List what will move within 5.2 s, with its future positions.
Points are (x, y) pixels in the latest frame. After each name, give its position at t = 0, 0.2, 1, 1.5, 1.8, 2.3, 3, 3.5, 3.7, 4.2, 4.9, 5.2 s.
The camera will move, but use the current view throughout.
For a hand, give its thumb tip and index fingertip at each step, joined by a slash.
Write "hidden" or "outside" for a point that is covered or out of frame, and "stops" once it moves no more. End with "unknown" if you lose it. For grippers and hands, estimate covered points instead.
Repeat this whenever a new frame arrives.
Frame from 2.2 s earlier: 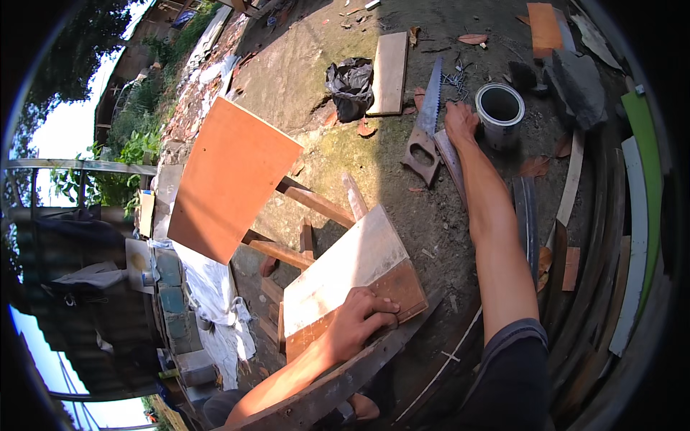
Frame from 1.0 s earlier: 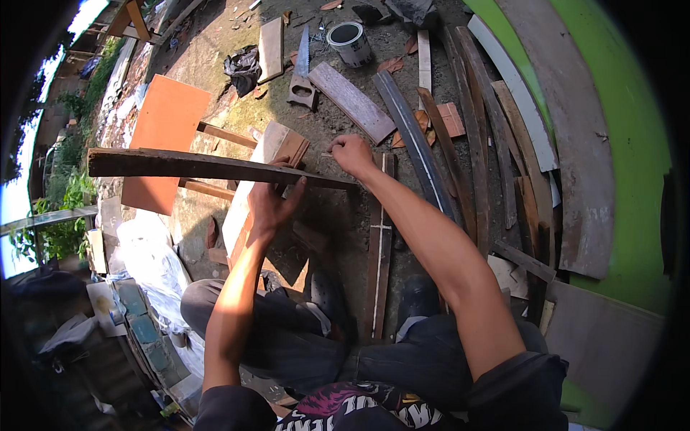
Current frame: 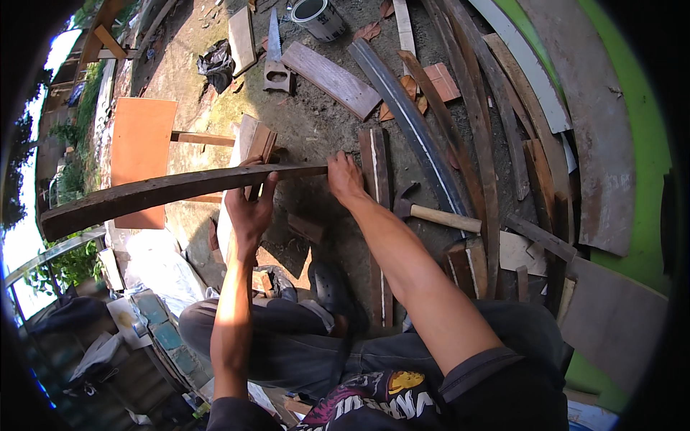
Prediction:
right hand: (336, 168)/(333, 165) (336, 170)/(335, 167) (333, 168)/(333, 164) (334, 172)/(335, 166) (335, 171)/(335, 166) (325, 143)/(321, 143) (275, 155)/(277, 152) (289, 160)/(281, 156) (288, 160)/(283, 158) (291, 163)/(285, 161) (304, 170)/(298, 169) (319, 163)/(312, 163)

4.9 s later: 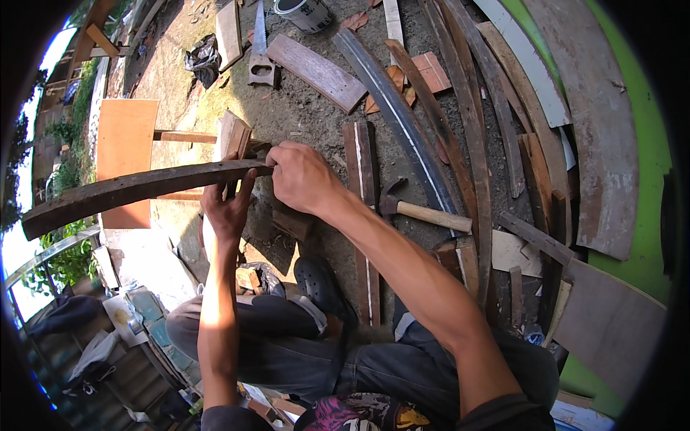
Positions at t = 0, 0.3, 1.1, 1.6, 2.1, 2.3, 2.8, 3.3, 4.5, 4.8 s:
long dark wooden batten: (205, 175) (203, 175) (202, 183) (200, 181) (201, 175) (200, 179) (154, 240) (147, 283) (156, 249) (169, 239)
small metal nail: hidden (281, 169) (257, 162) (258, 161) (284, 191) (282, 159) (172, 173) (145, 287) (186, 274) (179, 268)
left hand: (251, 175)/(234, 157) (250, 177)/(234, 159) (251, 181)/(237, 164) (254, 179)/(241, 165) (254, 176)/(239, 159) (253, 177)/(244, 164) (126, 240)/(141, 202) (138, 297)/(145, 262) (154, 269)/(160, 227) (168, 262)/(175, 223)
right hand: (282, 167)/(276, 166) (297, 160)/(290, 160) (267, 161)/(268, 166) (269, 159)/(270, 166) (296, 182)/(293, 183) (298, 156)/(292, 158) (175, 168)/(187, 159) (145, 283)/(146, 278) (188, 271)/(193, 270) (178, 266)/(184, 265)

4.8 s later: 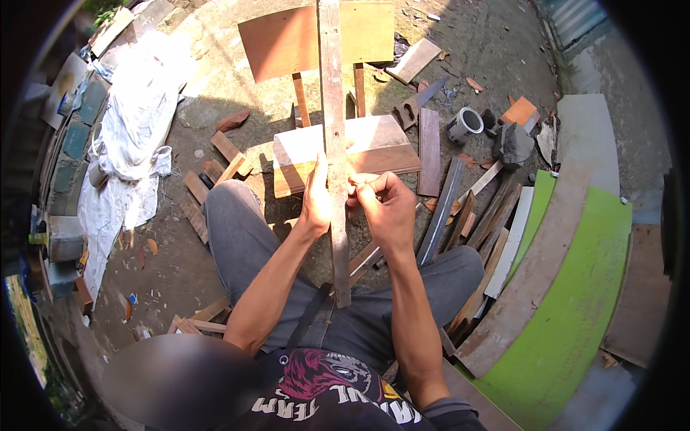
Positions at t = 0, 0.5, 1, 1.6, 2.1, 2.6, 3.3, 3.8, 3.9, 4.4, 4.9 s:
long dark wooden batten: (335, 145) (330, 148) (325, 152) (372, 163) (391, 222) (362, 220) (353, 217) (343, 227) (342, 225) (321, 234) (311, 241)
reddish-brown wooden plank: (429, 152) (429, 152) (429, 152) (429, 152) (429, 152) (429, 152) (429, 149) (427, 141) (434, 144) (459, 134) (277, 202)
small metal nail: (353, 184) (330, 192) (339, 198) hidden hidden hidden hidden hidden hidden hidden (329, 220)
left hand: (314, 154)/(348, 144) (314, 158)/(341, 148) (309, 164)/(338, 152) (386, 173)/(383, 148) (371, 237)/(370, 223) (350, 229)/(348, 216) (326, 245)/(322, 227) (321, 251)/(313, 239) (321, 249)/(313, 235) (297, 264)/(290, 254) (291, 262)/(286, 251)
right hand: (359, 185)/(361, 189) (341, 196)/(343, 192) (348, 190)/(350, 196) (450, 218)/(447, 212) (432, 229)/(428, 231) (416, 225)/(411, 225) (420, 191)/(437, 180) (420, 184)/(445, 177) (429, 184)/(443, 186) (453, 178)/(450, 162) (327, 268)/(325, 221)

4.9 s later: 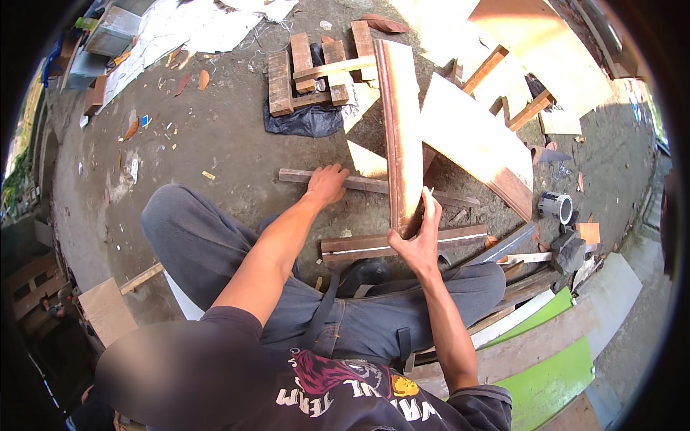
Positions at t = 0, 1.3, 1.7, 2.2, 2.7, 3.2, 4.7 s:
long dark wooden batten: (374, 185) (250, 202) (251, 129) (153, 280) (180, 251) (152, 331) (159, 211)
reddish-brown wooden plank: (401, 135) (141, 136) (128, 65) hidden (124, 162) (126, 306) (107, 169)
small wooden chair with white seat: (185, 296) (185, 296) (185, 296) (185, 296) (207, 304) (212, 308) (222, 255)
left hand: (341, 189)/(344, 176) (197, 228)/(185, 231) (135, 139)/(158, 141) (41, 136)/(93, 117) (111, 181)/(129, 164) (114, 301)/(125, 277) (105, 191)/(116, 183)
right hand: (394, 232)/(427, 189) (190, 289)/(238, 234) (279, 326)/(306, 311) (109, 351)/(130, 334) (139, 349)/(130, 358) (139, 330)/(145, 325) (135, 298)/(144, 296)

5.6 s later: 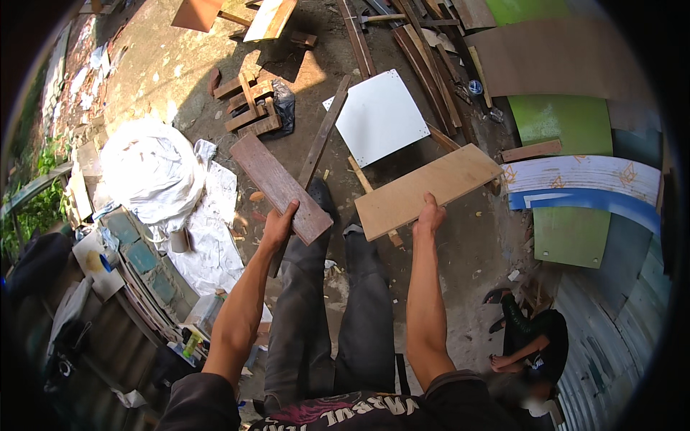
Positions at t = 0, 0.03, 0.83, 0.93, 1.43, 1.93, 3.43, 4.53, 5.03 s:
long dark wooden batten: (313, 159) (312, 161) (328, 160) (328, 157) (296, 145) (277, 167) (250, 142) (227, 173) (237, 173)
reddish-brown wooden plank: (280, 186) (280, 187) (297, 179) (297, 177) (266, 161) (258, 190) (229, 171) (216, 204) (222, 200)
small wooden chair with white seat: (379, 122) (384, 122) (387, 118) (387, 118) (386, 123) (389, 110) (346, 100) (330, 115) (342, 135)
left hand: (295, 204)/(296, 209) (295, 202)/(295, 207) (312, 193)/(311, 201) (312, 191)/(312, 198) (283, 176)/(281, 188) (269, 198)/(275, 205) (234, 171)/(249, 173) (219, 206)/(238, 207) (225, 204)/(240, 208)
right hand: (425, 193)/(426, 191) (429, 192)/(430, 189) (441, 186)/(444, 186) (439, 189)/(442, 188) (436, 194)/(440, 191) (453, 178)/(458, 173) (313, 129)/(332, 141) (324, 186)/(330, 179) (397, 210)/(401, 200)

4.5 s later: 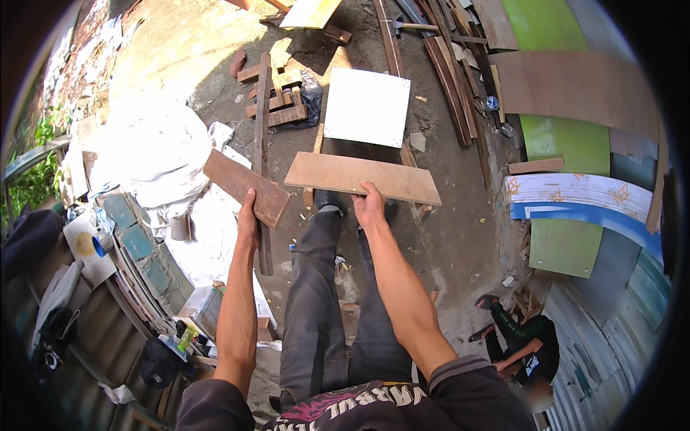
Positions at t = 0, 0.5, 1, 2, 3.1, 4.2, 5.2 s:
long dark wooden batten: (261, 156) (271, 158) (315, 150) (285, 133) (281, 34) (361, 0) outside
reddish-brown wooden plank: (246, 187) (251, 184) (292, 172) (253, 162) (239, 59) outside outside
small wooden chair with white seat: (367, 112) (376, 133) (385, 131) (386, 122) stops
left hand: (251, 190)/(268, 193) (257, 189)/(268, 195) (298, 177)/(302, 186) (264, 173)/(268, 180) (246, 71)/(250, 85) (332, 12)/(322, 22) outside/(320, 8)
right hand: (362, 180)/(366, 174) (427, 209)/(428, 200) (437, 206)/(440, 203) (464, 209)/(479, 213) (444, 60)/(452, 60) (419, 2)/(418, 4) outside

